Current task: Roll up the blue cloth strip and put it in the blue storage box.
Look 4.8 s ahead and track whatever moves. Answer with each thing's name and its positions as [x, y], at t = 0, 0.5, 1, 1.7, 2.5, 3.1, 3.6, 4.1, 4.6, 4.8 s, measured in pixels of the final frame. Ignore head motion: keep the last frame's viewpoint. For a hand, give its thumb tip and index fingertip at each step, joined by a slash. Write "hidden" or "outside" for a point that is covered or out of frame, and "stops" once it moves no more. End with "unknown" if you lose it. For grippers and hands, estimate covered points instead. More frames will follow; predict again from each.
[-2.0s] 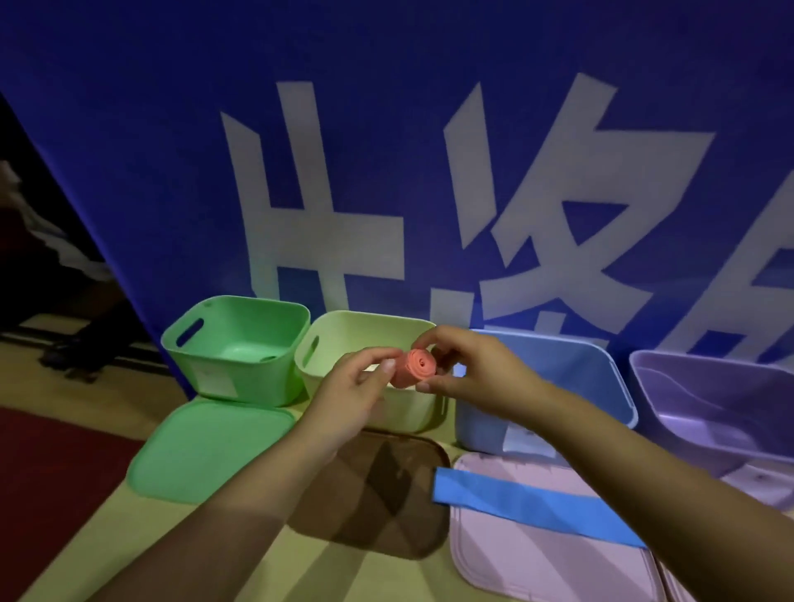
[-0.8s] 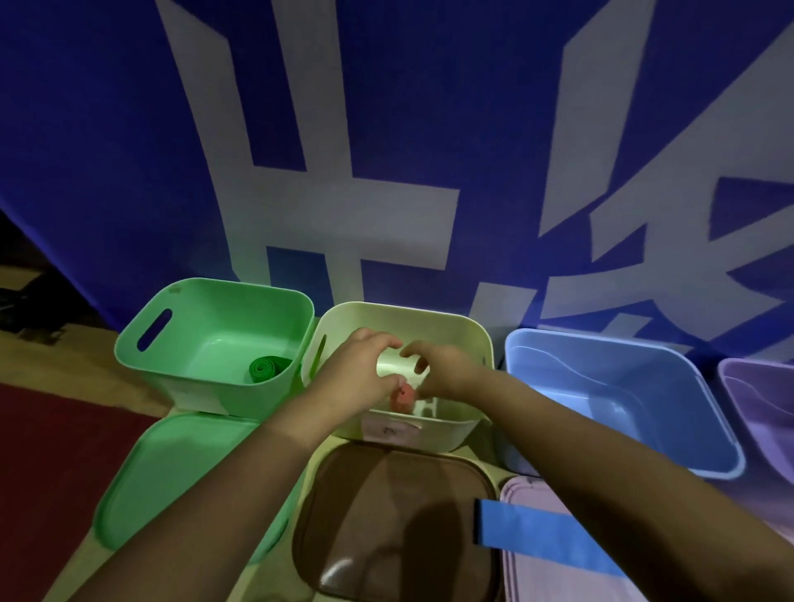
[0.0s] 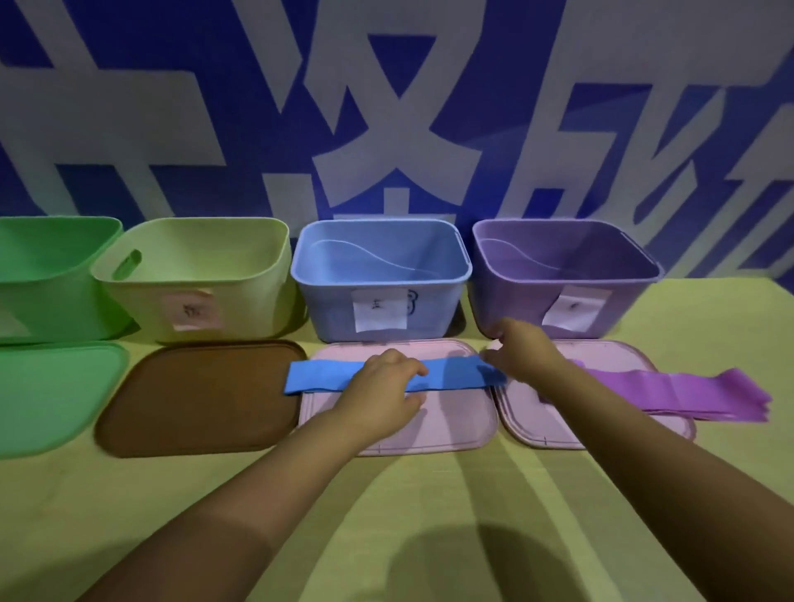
blue cloth strip: [422, 375] [430, 363] [425, 324] outside outside outside outside outside outside outside
left hand: [422, 388]/[427, 363] [428, 394]/[432, 387] [409, 358]/[412, 346] outside outside outside outside outside outside outside
right hand: [483, 354]/[489, 335] [483, 367]/[494, 362] [452, 364]/[460, 365] outside outside outside outside outside outside outside

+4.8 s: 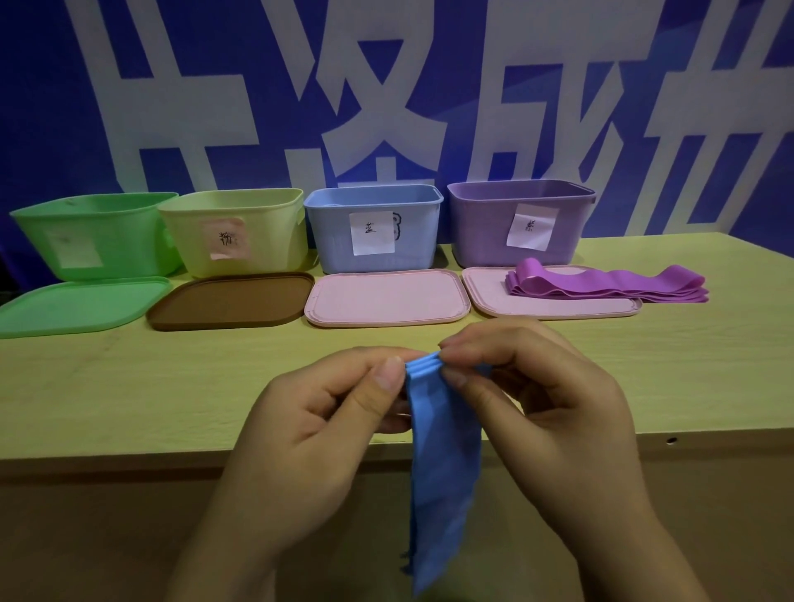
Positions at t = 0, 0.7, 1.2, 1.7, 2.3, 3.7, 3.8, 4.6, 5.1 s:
blue cloth strip: [444, 462] [437, 493] [438, 501] [446, 502] [427, 496] [426, 457] [431, 449] [435, 467] [422, 496]
left hand: [415, 373]/[447, 347] [430, 391]/[452, 349] [442, 412]/[448, 361] [429, 396]/[446, 364] [452, 374]/[445, 383] [421, 389]/[422, 327] [421, 387]/[430, 343] [413, 360]/[453, 352] [434, 360]/[456, 374]
right hand: [457, 363]/[439, 357] [449, 394]/[440, 340] [465, 389]/[451, 361] [476, 381]/[436, 356] [470, 377]/[433, 371] [445, 357]/[429, 349] [448, 359]/[429, 346] [456, 357]/[451, 355] [459, 379]/[443, 381]

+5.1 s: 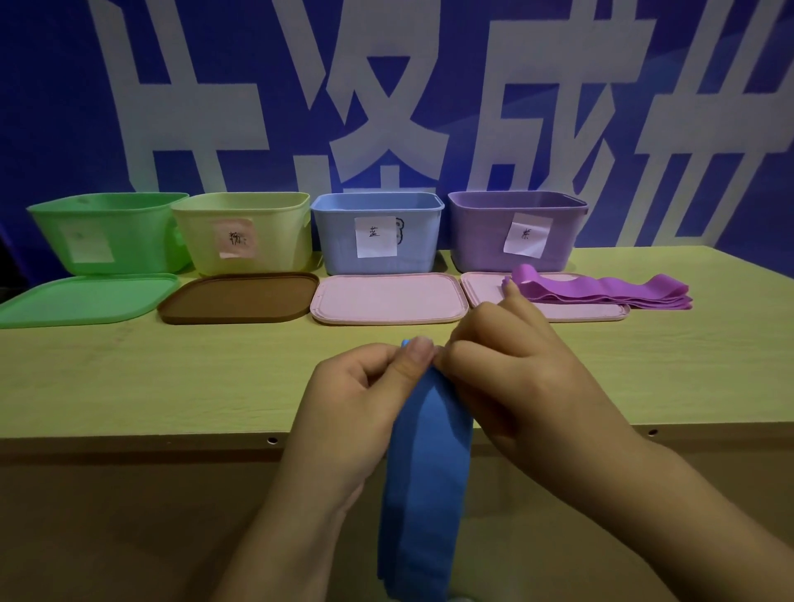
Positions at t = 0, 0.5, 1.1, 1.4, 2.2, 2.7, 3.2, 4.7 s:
blue cloth strip: [427, 462] [428, 456] [452, 439] [456, 428] [462, 440] [459, 431] [455, 447] [452, 445]
left hand: [441, 340]/[458, 357] [432, 366]/[446, 350] [440, 380]/[442, 319] [457, 383]/[471, 373] [460, 362]/[476, 337] [462, 369]/[465, 369] [453, 372]/[464, 342] [450, 366]/[465, 331]
right hand: [461, 363]/[446, 365] [458, 365]/[426, 339] [467, 347]/[448, 330] [474, 339]/[459, 318] [484, 338]/[472, 318] [484, 364]/[465, 348] [467, 345]/[445, 328] [476, 347]/[470, 328]

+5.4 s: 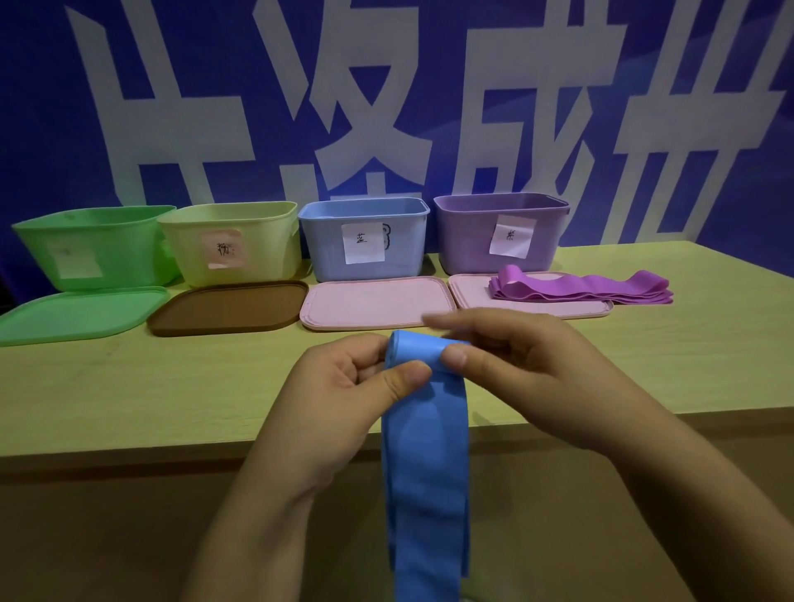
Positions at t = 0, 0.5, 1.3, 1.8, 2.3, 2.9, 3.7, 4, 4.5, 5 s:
blue cloth strip: [427, 447] [432, 400] [434, 388] [434, 373] [442, 409] [431, 412] [443, 352] [442, 348] [444, 340] [448, 348]
left hand: [426, 373]/[444, 347] [421, 361]/[434, 324] [427, 328]/[439, 321] [419, 323]/[439, 317] [427, 339]/[446, 334] [426, 348]/[437, 335] [417, 339]/[419, 310] [416, 325]/[401, 298] [412, 324]/[418, 298] [423, 338]/[433, 342]
right hand: [449, 356]/[414, 315] [437, 343]/[428, 300] [438, 320]/[431, 285] [463, 309]/[440, 277] [450, 308]/[440, 277] [425, 347]/[421, 311] [458, 274]/[443, 241] [456, 262]/[445, 227] [455, 259]/[451, 221] [470, 269]/[454, 235]

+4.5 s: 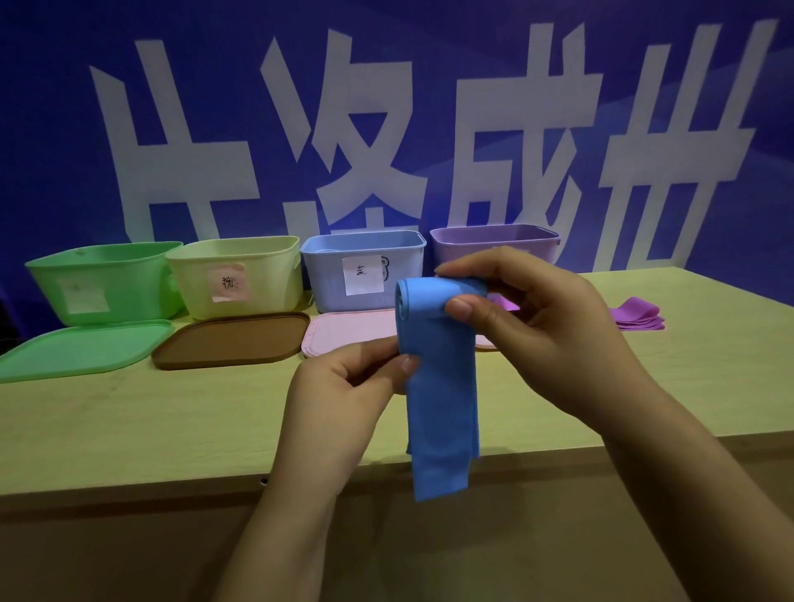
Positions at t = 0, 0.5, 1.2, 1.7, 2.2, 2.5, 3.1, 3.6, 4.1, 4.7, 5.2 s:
blue cloth strip: [440, 372] [445, 381] [444, 407] [448, 430] [437, 439] [444, 428] [454, 414] [457, 420] [444, 431] [455, 381] [455, 379]
left hand: [410, 357]/[416, 332] [422, 370]/[431, 374] [427, 380]/[438, 369] [436, 385]/[441, 365] [437, 393]/[444, 364] [433, 420]/[437, 360] [445, 389]/[458, 370] [464, 394]/[462, 376] [435, 405]/[440, 363] [405, 382]/[432, 360] [408, 380]/[432, 377]
right hand: [448, 300]/[444, 266] [462, 308]/[447, 277] [456, 339]/[442, 305] [451, 357]/[441, 333] [461, 364]/[433, 320] [455, 385]/[433, 348] [463, 361]/[460, 316] [458, 375]/[451, 342] [466, 372]/[434, 344] [489, 327]/[466, 298] [490, 329]/[469, 297]

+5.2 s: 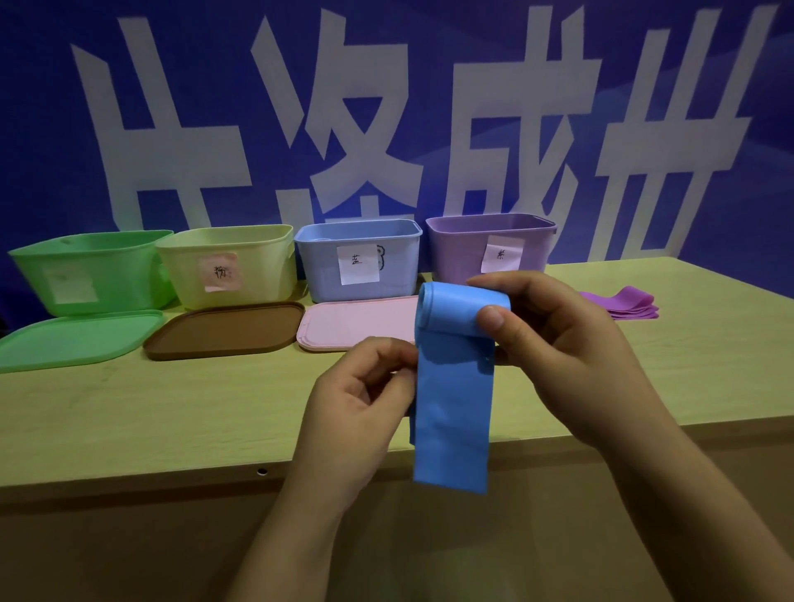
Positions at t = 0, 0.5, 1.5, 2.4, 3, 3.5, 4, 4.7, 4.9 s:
blue cloth strip: [455, 366] [456, 360] [464, 372] [463, 391] [450, 412] [440, 403] [446, 384] [457, 383] [458, 382]
left hand: [406, 368]/[431, 365] [427, 345]/[427, 363] [442, 368]/[459, 356] [457, 385]/[464, 364] [460, 396]/[459, 369] [437, 423]/[444, 358] [414, 389]/[439, 369] [447, 399]/[451, 388] [457, 399]/[456, 381]
right hand: [492, 315]/[470, 283] [480, 316]/[476, 284] [476, 333]/[475, 293] [480, 348]/[479, 310] [472, 389]/[466, 352] [453, 382]/[443, 352] [472, 366]/[460, 335] [475, 365]/[472, 331] [480, 365]/[477, 322]

